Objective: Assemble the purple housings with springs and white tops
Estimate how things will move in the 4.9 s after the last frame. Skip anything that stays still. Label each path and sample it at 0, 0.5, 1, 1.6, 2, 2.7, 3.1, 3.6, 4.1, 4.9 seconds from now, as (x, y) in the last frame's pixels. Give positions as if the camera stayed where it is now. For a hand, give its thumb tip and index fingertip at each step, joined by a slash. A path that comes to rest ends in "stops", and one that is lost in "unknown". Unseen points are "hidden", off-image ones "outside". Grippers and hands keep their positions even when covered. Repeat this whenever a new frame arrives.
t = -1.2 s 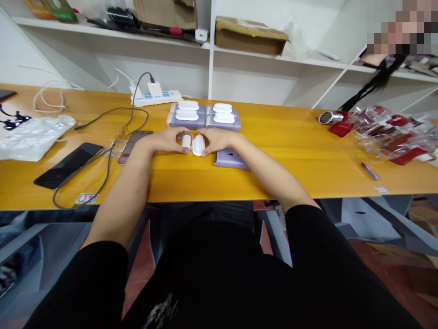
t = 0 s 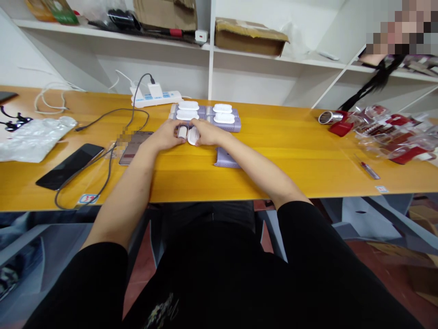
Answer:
white oval brush top: (193, 135) (195, 136) (203, 135) stops
purple housing body: (227, 158) (227, 158) (232, 157) (219, 146) (218, 143) (221, 146) (222, 147) (216, 143) (213, 163) (214, 163)
purple end cap: (248, 162) (248, 162) (248, 159) (234, 145) (232, 143) (237, 145) (239, 146) (251, 143) (269, 136) (235, 136)
metal spring: hidden hidden hidden hidden hidden hidden hidden (238, 144) (249, 135) (215, 134)
left hand: (187, 142)/(190, 127) (190, 138)/(192, 125) (223, 171)/(227, 142) (214, 158)/(221, 135) (212, 156)/(218, 134) (216, 159)/(223, 137) (219, 160)/(224, 137) (215, 158)/(216, 134) (210, 175)/(216, 155) (223, 147)/(218, 116)
right hand: (198, 145)/(188, 128) (201, 141)/(194, 132) (238, 168)/(232, 155) (231, 148)/(234, 143) (230, 143)/(229, 135) (234, 146)/(234, 137) (235, 146)/(236, 136) (250, 141)/(249, 135) (268, 132)/(265, 129) (234, 131)/(235, 131)

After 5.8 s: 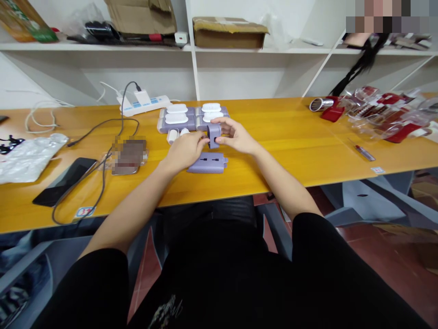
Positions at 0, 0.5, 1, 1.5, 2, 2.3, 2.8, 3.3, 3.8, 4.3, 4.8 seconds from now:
purple housing body: (207, 164) (207, 164) (207, 164) (207, 164) (207, 164) (207, 164) (207, 164) (222, 146) (214, 135) stops
purple end cap: (214, 135) (211, 137) (222, 126) (224, 139) (213, 140) (199, 137) (194, 137) stops
metal spring: (206, 137) (194, 142) (185, 147) (185, 134) (176, 124) (176, 123) (176, 126) hidden hidden hidden hidden
left hand: (207, 139)/(205, 145) (206, 133)/(200, 147) (200, 127)/(197, 139) (197, 135)/(195, 132) (183, 127)/(184, 125) (179, 125)/(179, 125) (183, 127)/(181, 126) (181, 127)/(181, 124) (182, 130)/(182, 126) (183, 131)/(182, 125) (196, 128)/(198, 124)
right hand: (212, 141)/(211, 125) (217, 142)/(204, 135) (219, 134)/(217, 116) (222, 136)/(220, 133) (209, 136)/(209, 132) (196, 133)/(197, 129) (198, 141)/(199, 132) (226, 155)/(219, 138) (219, 143)/(212, 129) (216, 143)/(210, 128) (215, 142)/(208, 126)

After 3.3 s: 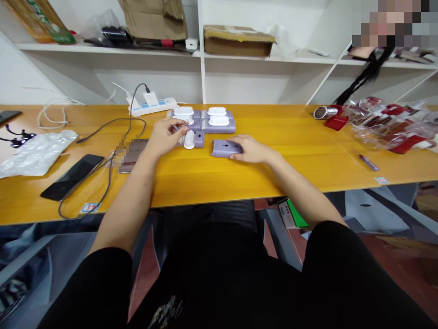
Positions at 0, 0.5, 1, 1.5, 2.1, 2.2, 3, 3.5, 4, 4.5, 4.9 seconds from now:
purple housing body: (227, 149) (219, 138) stops
left hand: (188, 129)/(188, 126) (189, 132)/(189, 128) (189, 133)/(189, 127) (202, 130)/(203, 127) (206, 133)/(208, 131) (205, 134)/(207, 130) (196, 140)/(197, 125) (190, 136)/(194, 132) (171, 126)/(174, 121) (173, 131)/(175, 129) (172, 129)/(175, 126)
right hand: (229, 158)/(223, 141) (223, 146)/(217, 132) (221, 146)/(215, 131) (219, 145)/(213, 129) (219, 145)/(215, 123) (219, 144)/(215, 123) (217, 145)/(213, 124) (212, 138)/(206, 133) (201, 133)/(196, 129) (197, 135)/(191, 125) (215, 115)/(215, 110)

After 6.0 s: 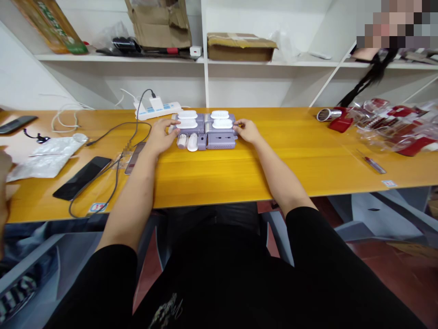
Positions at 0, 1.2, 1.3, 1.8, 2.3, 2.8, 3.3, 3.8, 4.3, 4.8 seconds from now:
purple housing body: (221, 129) (250, 168) (239, 172) (214, 168) (211, 171) (213, 175) (217, 173) (216, 174) (217, 174) (215, 170)
white oval brush top: (222, 123) (252, 160) (240, 164) (215, 159) (212, 163) (215, 167) (220, 164) stops
clear plastic cap: (207, 126) (232, 165) (220, 170) (196, 165) (193, 167) (194, 171) (176, 159) (178, 156) stops
purple end cap: (235, 127) (269, 165) (257, 168) hidden hidden hidden hidden hidden hidden hidden
left hand: (177, 130)/(179, 124) (227, 179)/(230, 149) (223, 183)/(225, 154) (202, 178)/(203, 154) (198, 179)/(201, 159) (197, 185)/(202, 164) (178, 170)/(176, 151) (184, 164)/(179, 145) (199, 181)/(198, 162) (205, 167)/(201, 158)
right hand: (234, 128)/(232, 126) (265, 166)/(262, 155) (255, 169)/(249, 157) (218, 176)/(207, 157) (216, 178)/(208, 161) (219, 182)/(216, 166) (223, 179)/(219, 162) (220, 181)/(217, 163) (220, 182)/(216, 162) (218, 180)/(210, 155)

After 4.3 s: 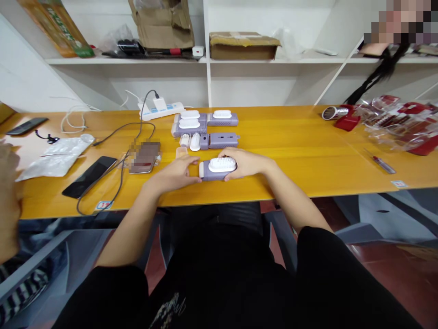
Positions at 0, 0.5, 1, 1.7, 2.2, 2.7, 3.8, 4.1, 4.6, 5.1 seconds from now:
white oval brush top: (222, 164) (222, 162) (226, 176) (229, 174) (227, 167) (225, 170) (224, 163) (209, 143) (194, 166) (190, 161)
small white head piece: (201, 169) (201, 164) (203, 166) (204, 166) (185, 153) (180, 153) (179, 153) (179, 153) (181, 156) (181, 158)
purple end cap: hidden hidden hidden hidden (245, 172) (243, 178) (241, 179) (233, 180) stops
left hand: (201, 180)/(200, 161) (207, 166)/(203, 158) (206, 170)/(203, 160) (211, 172)/(204, 162) (187, 151)/(185, 145) (184, 150)/(180, 151) (222, 188)/(220, 164) (207, 177)/(203, 158) (184, 165)/(182, 155) (184, 167)/(183, 154)
right hand: (221, 181)/(217, 162) (220, 179)/(212, 154) (209, 171)/(203, 157) (205, 170)/(206, 164) (206, 165)/(209, 160) (206, 166)/(208, 164) (220, 169)/(224, 164) (209, 151)/(214, 150) (186, 161)/(186, 150) (195, 168)/(190, 156)

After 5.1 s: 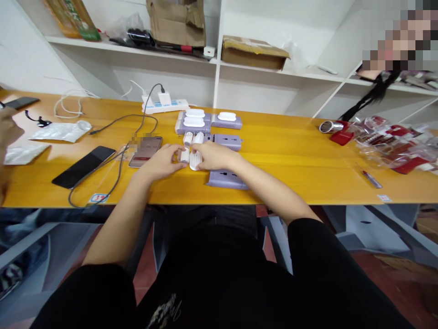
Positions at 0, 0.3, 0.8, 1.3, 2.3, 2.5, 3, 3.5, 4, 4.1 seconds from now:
purple end cap: (244, 185) (244, 185) (249, 180) (249, 175) (253, 180) (253, 180) (251, 179) (255, 176) (274, 169) (282, 167)
left hand: (187, 165)/(186, 152) (186, 164)/(187, 151) (217, 188)/(220, 158) (222, 188)/(224, 164) (224, 190)/(227, 167) (223, 190)/(226, 168) stops
right hand: (198, 167)/(194, 155) (195, 167)/(192, 156) (243, 192)/(236, 165) (242, 175)/(238, 161) (243, 180)/(245, 168) (243, 179)/(244, 168) (243, 176)/(237, 165) (245, 173)/(242, 163) (269, 165)/(264, 158) (275, 163)/(271, 156)

